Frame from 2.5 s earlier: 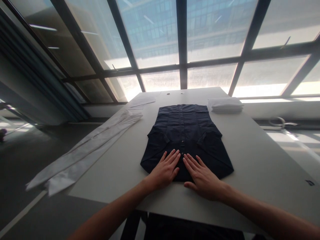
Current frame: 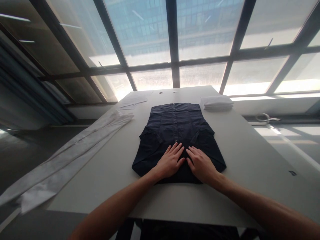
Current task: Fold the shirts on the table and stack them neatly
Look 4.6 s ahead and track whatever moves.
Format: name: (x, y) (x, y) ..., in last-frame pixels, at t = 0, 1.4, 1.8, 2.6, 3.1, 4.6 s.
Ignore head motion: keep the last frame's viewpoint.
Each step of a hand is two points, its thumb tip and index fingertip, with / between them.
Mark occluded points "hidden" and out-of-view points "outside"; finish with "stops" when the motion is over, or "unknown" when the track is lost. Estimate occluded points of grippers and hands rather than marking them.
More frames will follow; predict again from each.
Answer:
dark navy button-up shirt: (177, 136) (177, 136) (173, 137) (171, 137) (171, 138) (172, 143)
right hand: (188, 158)/(185, 149) (205, 136)/(203, 130) (189, 137)/(188, 126) (185, 140)/(184, 133) (181, 126)/(183, 120) (180, 107)/(180, 106)

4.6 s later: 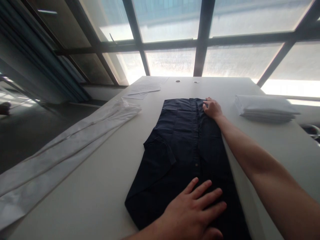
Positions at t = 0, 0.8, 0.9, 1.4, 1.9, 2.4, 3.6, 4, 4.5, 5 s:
dark navy button-up shirt: (186, 152) (186, 153) (186, 153) (186, 153) (186, 153) (186, 153) (186, 153) (186, 154) (190, 154) (195, 153)
right hand: (203, 105)/(203, 102) (194, 124)/(198, 116) (194, 118)/(198, 111) (192, 114)/(195, 110) (184, 151)/(182, 138) (207, 138)/(206, 130) (208, 138)/(204, 130) stops

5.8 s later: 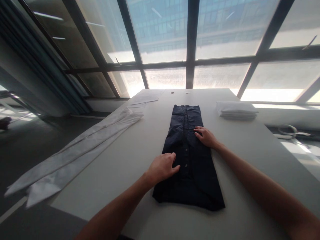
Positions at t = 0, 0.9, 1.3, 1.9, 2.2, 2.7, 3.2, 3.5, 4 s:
left hand: (179, 166)/(174, 165) (178, 154)/(179, 143) (180, 133)/(179, 127) (181, 113)/(179, 109) (182, 108)/(180, 106) (188, 110)/(186, 108) (188, 148)/(187, 137) (182, 177)/(186, 157) (176, 201)/(184, 173)

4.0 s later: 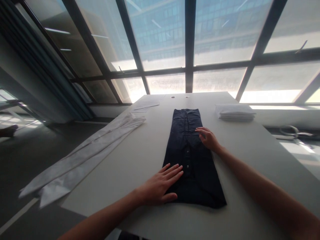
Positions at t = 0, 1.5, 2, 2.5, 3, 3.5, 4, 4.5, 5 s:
dark navy button-up shirt: (189, 147) (186, 129) (187, 130) (187, 130) (188, 144) (188, 138) stops
left hand: (179, 199)/(186, 172) (181, 158)/(185, 142) (175, 158)/(181, 148) (172, 155)/(182, 150) (172, 174)/(181, 169) (175, 133)/(174, 133) (177, 137)/(177, 132) (182, 141)/(182, 134) (178, 142)/(178, 135)
right hand: (199, 135)/(193, 132) (199, 143)/(196, 136) (203, 158)/(198, 145) (211, 155)/(198, 149) (216, 167)/(212, 167) (201, 133)/(200, 133) (200, 136)/(201, 132) (189, 141)/(192, 134) (196, 141)/(199, 134)

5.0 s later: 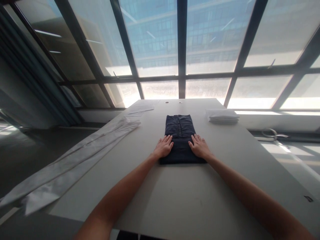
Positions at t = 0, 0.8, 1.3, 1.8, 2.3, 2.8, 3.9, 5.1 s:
dark navy button-up shirt: (181, 140) (186, 163) (186, 163) (186, 163) (186, 165) (186, 166) (187, 170) (186, 170)
left hand: (173, 144)/(173, 137) (157, 148)/(159, 141) (162, 148)/(162, 141) (166, 134)/(167, 131) (170, 129)/(168, 122) (171, 124)/(168, 119) (165, 150)/(169, 149) (164, 143)/(165, 137)
right hand: (189, 143)/(192, 136) (209, 153)/(207, 145) (207, 147)/(205, 141) (199, 132)/(198, 131) (194, 127)/(196, 123) (193, 125)/(194, 121) (206, 148)/(202, 148) (199, 142)/(200, 136)

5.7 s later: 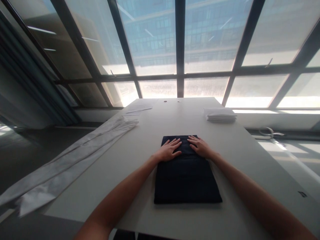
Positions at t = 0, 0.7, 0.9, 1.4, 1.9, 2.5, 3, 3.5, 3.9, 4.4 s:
dark navy button-up shirt: (185, 169) (185, 169) (185, 169) (185, 169) (183, 169) (184, 154) (182, 147) (181, 145) (184, 144) (189, 144)
left hand: (182, 152)/(183, 142) (168, 141)/(167, 135) (167, 141)/(168, 134) (170, 185)/(178, 167) (154, 201)/(170, 181) (162, 161)/(166, 163) (165, 136)/(167, 137) (165, 140)/(164, 134) (181, 135)/(182, 134) (181, 143)/(176, 147)
right hand: (190, 146)/(186, 140) (195, 141)/(194, 136) (198, 139)/(196, 134) (202, 179)/(191, 168) (219, 199)/(201, 181) (208, 157)/(204, 158) (198, 137)/(197, 136) (198, 137)/(198, 133) (183, 157)/(182, 157) (206, 138)/(202, 136)

